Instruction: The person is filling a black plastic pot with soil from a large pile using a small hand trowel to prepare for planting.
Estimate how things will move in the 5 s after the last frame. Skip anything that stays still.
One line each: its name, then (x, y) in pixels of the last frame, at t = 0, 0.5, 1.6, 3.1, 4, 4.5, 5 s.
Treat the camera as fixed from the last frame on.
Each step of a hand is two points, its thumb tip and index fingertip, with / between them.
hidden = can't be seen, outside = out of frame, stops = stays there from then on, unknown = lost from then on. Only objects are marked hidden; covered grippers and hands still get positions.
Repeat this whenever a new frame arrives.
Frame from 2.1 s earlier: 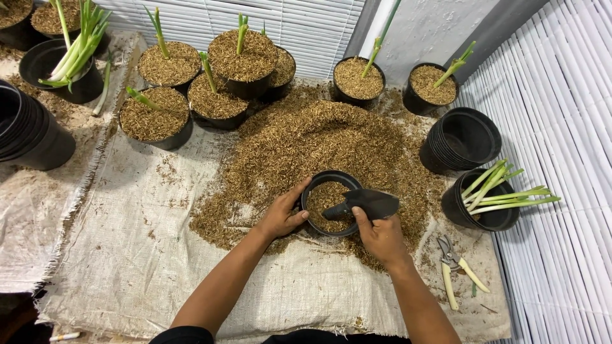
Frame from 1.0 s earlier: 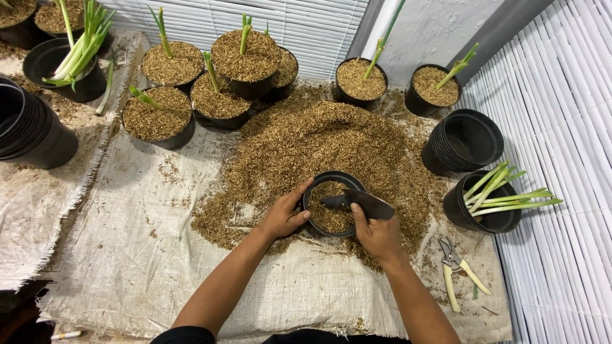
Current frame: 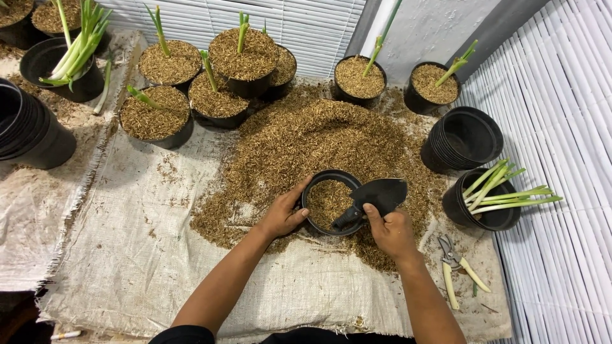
black hand trowel: (371, 201) (380, 200) (362, 199) (352, 192) stops
left hand: (308, 212)/(311, 180) (315, 225)/(310, 177) stops
right hand: (367, 207)/(370, 235) (376, 205)/(376, 230) (357, 209)/(358, 226) (347, 199)/(354, 218) stops

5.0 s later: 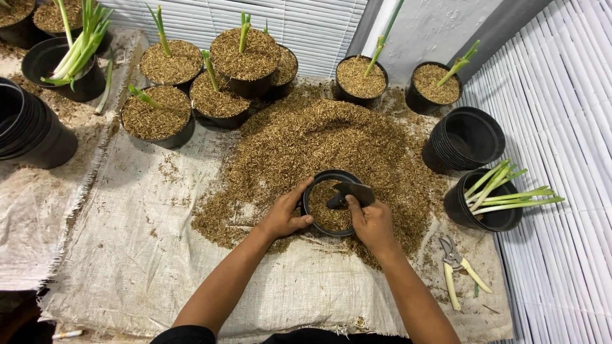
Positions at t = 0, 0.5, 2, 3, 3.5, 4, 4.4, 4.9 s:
black hand trowel: (351, 194) (346, 194) (346, 196) (403, 177) (387, 193) stops
right hand: (347, 200)/(351, 216) (342, 198)/(349, 218) (339, 198)/(349, 215) (400, 188)/(413, 191) (386, 196)/(396, 189) (359, 195)/(355, 185) (343, 215)/(342, 213) (339, 216)/(342, 218)

